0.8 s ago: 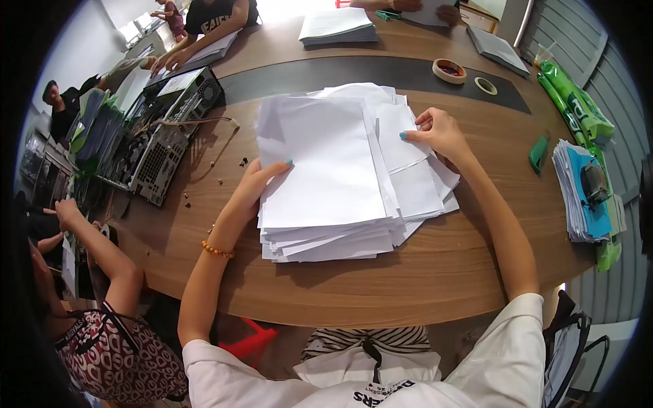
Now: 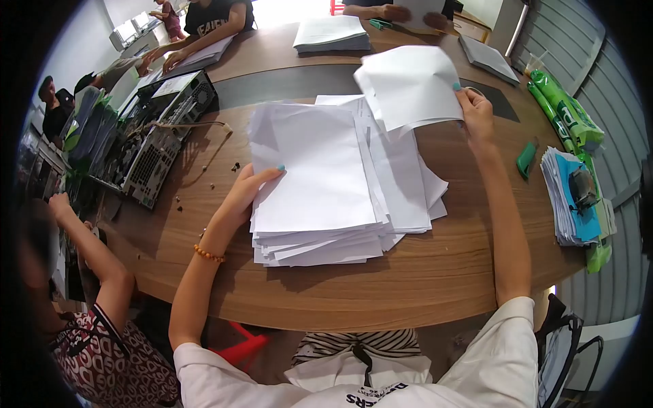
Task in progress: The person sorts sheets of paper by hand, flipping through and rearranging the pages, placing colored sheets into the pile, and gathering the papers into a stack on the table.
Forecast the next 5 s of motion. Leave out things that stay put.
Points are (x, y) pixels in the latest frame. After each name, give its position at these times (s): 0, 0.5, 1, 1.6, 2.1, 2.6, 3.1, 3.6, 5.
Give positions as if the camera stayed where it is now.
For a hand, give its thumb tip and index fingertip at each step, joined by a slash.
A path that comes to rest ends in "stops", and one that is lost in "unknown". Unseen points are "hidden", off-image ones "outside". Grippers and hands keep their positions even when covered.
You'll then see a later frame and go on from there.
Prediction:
thick stack of white paper: (314, 178) (302, 206) (300, 204) (301, 200) (308, 197) (307, 192) (288, 159) (255, 106) (239, 142)
blank white sheet: (413, 85) (327, 137) (319, 168) (332, 172) (332, 175) hidden hidden hidden hidden
white sheet with printed table: (383, 97) (372, 191) (360, 213) (402, 196) (381, 76) (324, 170) hidden hidden hidden
left hand: (279, 169)/(282, 166) (276, 168)/(281, 166) (279, 165)/(283, 161) (275, 160)/(280, 165) (274, 162)/(280, 166) (284, 174)/(284, 167) (249, 153)/(260, 140) (190, 123)/(155, 93) (202, 187)/(214, 144)
right hand: (458, 86)/(450, 95) (391, 102)/(410, 131) (363, 152)/(367, 163) (401, 168)/(408, 170) (417, 105)/(402, 92) (368, 154)/(328, 142) (320, 173)/(322, 147) (277, 163)/(279, 147) (294, 167)/(293, 139)

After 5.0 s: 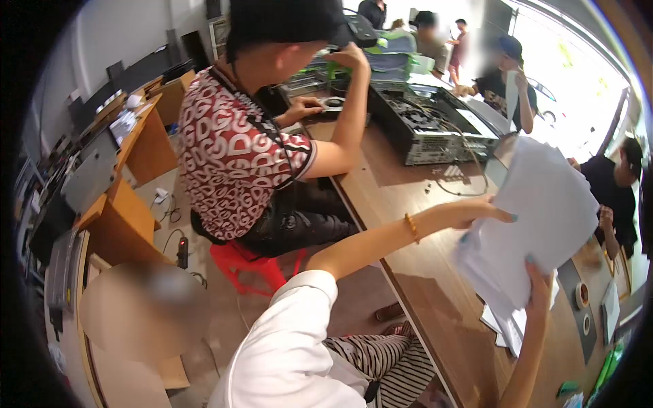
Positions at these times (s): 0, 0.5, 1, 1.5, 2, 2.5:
thick stack of white paper: (529, 222) (517, 196) (514, 198) (517, 192) (519, 198) (512, 196)
left hand: (510, 219)/(516, 207) (494, 199)/(495, 185) (491, 210)/(493, 200) (501, 188)/(501, 178) (502, 207)/(499, 195) (483, 198)/(483, 184)
right hand: (531, 259)/(535, 247) (507, 233)/(512, 226) stops

